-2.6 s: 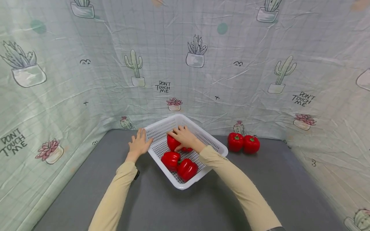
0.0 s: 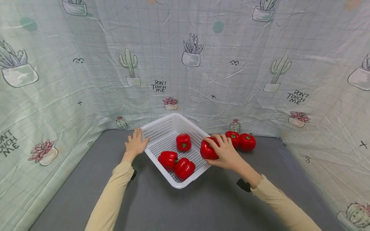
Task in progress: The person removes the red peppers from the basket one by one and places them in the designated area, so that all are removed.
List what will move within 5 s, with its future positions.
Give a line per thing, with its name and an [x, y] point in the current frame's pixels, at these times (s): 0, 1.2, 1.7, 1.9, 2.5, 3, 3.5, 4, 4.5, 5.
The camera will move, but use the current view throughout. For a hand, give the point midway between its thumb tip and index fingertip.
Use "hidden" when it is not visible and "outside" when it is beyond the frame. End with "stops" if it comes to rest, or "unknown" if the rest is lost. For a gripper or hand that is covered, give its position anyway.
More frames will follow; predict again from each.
red bell pepper: [209, 149] [233, 154] [236, 155] [236, 154] stops
right hand: [204, 151] [231, 154] [233, 155] [234, 153] [233, 152] [232, 152] stops

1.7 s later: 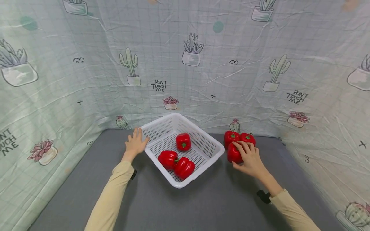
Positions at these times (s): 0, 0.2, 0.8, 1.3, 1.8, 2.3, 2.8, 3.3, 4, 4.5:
right hand: [233, 154] [234, 152] [233, 151] [232, 151] [231, 152] [230, 153] [231, 152] [230, 152] [223, 147] [209, 147]

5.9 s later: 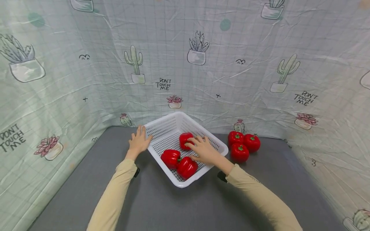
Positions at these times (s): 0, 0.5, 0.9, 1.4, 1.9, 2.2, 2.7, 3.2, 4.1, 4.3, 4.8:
right hand: [187, 152] [189, 141] [185, 137] [184, 139] [186, 140] [185, 138] [184, 140] [184, 142] [181, 142] [181, 142] [182, 146]

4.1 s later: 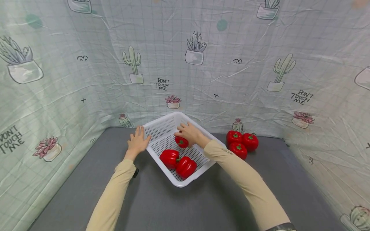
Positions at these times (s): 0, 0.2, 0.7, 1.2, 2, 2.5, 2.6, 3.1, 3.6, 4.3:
red bell pepper: [182, 141] [182, 140] [182, 143] [188, 148] [198, 151] [204, 152] [205, 152] [217, 152] [229, 153] [252, 156]
right hand: [180, 141] [180, 142] [181, 145] [185, 151] [193, 155] [198, 155] [200, 155] [212, 152] [227, 151] [250, 154]

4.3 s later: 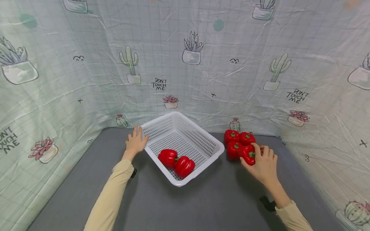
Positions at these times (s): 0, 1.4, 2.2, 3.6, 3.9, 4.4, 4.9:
right hand: [248, 153] [254, 147] [253, 147] [251, 148] [252, 147] [248, 144] [236, 145]

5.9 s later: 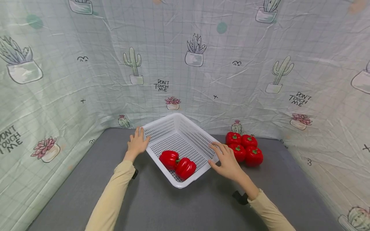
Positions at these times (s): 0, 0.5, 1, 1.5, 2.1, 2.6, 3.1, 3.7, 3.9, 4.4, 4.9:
right hand: [207, 155] [192, 158] [179, 159] [169, 158] [166, 160] [166, 162] [167, 160] [169, 161] [169, 161] [166, 158] [167, 155]

